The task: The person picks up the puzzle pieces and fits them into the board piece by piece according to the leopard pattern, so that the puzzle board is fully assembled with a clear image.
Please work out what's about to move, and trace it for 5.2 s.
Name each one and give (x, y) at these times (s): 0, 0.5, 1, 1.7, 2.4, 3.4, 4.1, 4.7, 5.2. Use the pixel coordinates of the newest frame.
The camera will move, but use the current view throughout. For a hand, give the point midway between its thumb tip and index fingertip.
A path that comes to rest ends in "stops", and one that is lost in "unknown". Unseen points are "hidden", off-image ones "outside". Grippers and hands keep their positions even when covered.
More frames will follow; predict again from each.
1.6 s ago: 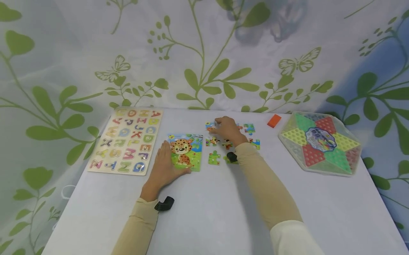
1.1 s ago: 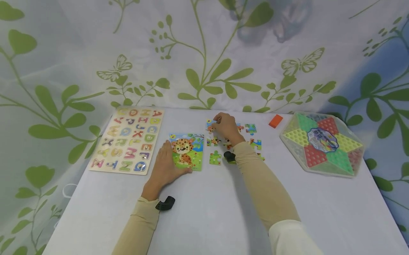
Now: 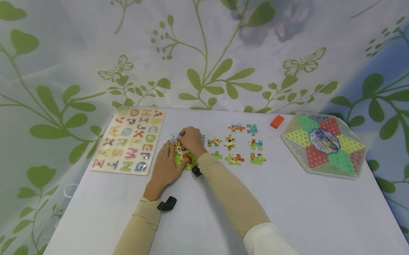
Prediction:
leopard forehead puzzle piece: (237, 128) (237, 128) (237, 128) (236, 128) (235, 127) (186, 140) stops
right hand: (180, 137) (181, 137) (190, 133) (240, 127) (242, 125) (191, 137) (191, 138) (193, 137) (242, 122)

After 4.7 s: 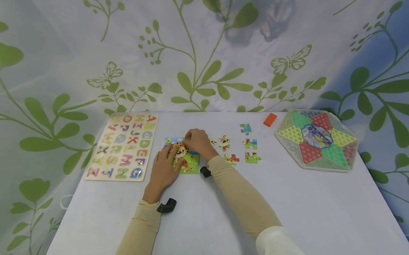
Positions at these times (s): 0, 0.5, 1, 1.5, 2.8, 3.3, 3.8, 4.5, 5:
blue and green corner puzzle piece: (246, 129) (246, 128) (245, 128) (246, 128) (194, 140) stops
leopard cheek edge puzzle piece: (213, 142) (213, 142) (213, 142) (213, 142) hidden hidden hidden (208, 144) (193, 143)
right hand: (187, 140) (235, 122) (248, 127) (248, 127) (194, 140) (193, 141) (194, 142) (211, 145) (194, 143)

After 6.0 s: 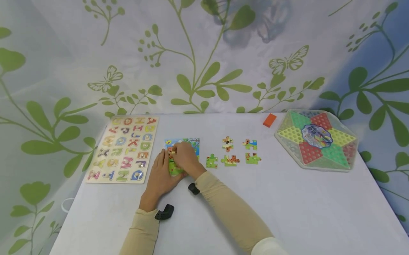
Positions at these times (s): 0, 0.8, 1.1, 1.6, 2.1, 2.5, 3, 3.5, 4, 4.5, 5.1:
leopard face center puzzle piece: (228, 144) (228, 144) (228, 144) (228, 144) (228, 142) (229, 142) (222, 142) (187, 150) (180, 152) stops
right hand: (173, 153) (175, 156) (174, 156) (196, 145) (229, 143) (231, 145) (224, 139) (192, 147) (182, 151) (183, 153) (195, 148)

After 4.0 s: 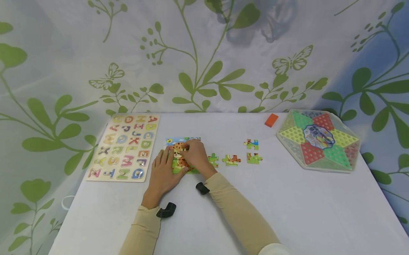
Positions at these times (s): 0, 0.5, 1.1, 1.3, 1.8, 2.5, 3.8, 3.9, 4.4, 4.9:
blue and green edge puzzle piece: (252, 144) (252, 144) (252, 144) (252, 144) (252, 143) (248, 144) (194, 151) stops
right hand: (183, 150) (184, 152) (197, 147) (220, 142) (256, 143) (257, 142) (198, 150) (198, 150) stops

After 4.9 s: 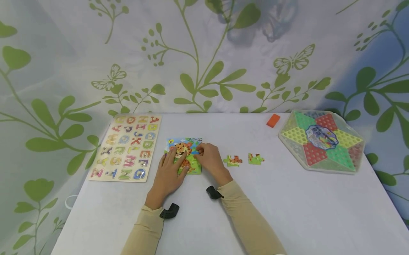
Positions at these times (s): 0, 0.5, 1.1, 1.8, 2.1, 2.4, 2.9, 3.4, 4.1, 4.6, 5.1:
green grass corner puzzle piece: (213, 163) (213, 163) (213, 161) (207, 159) (192, 163) (175, 163) (174, 167) stops
leopard body and grass puzzle piece: (234, 161) (234, 161) (234, 161) (234, 161) (234, 161) (234, 161) (234, 161) (234, 161) (231, 161) (233, 161) (218, 162)
left hand: (189, 160) (184, 159) (181, 162) (180, 162) (179, 162) (178, 162) (177, 163) (177, 163) (179, 162) stops
right hand: (198, 154) (213, 151) (218, 164) (211, 157) (194, 159) (179, 160) (175, 162) (174, 163) (230, 155) (238, 162) (223, 159)

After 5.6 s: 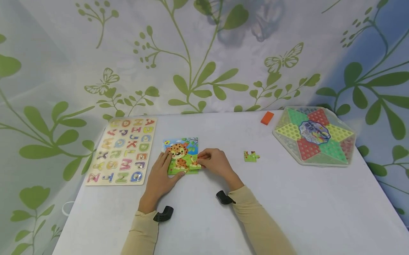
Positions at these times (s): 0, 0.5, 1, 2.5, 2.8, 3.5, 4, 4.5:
leopard body and grass puzzle piece: (194, 164) (183, 165) (179, 167) (182, 169) stops
green corner puzzle piece with leopard tail: (251, 157) (251, 157) (251, 157) hidden (250, 156) (216, 157) (193, 164) (190, 164)
right hand: (200, 160) (185, 161) (182, 162) (233, 151) (254, 156) (219, 154) (194, 158) (189, 158)

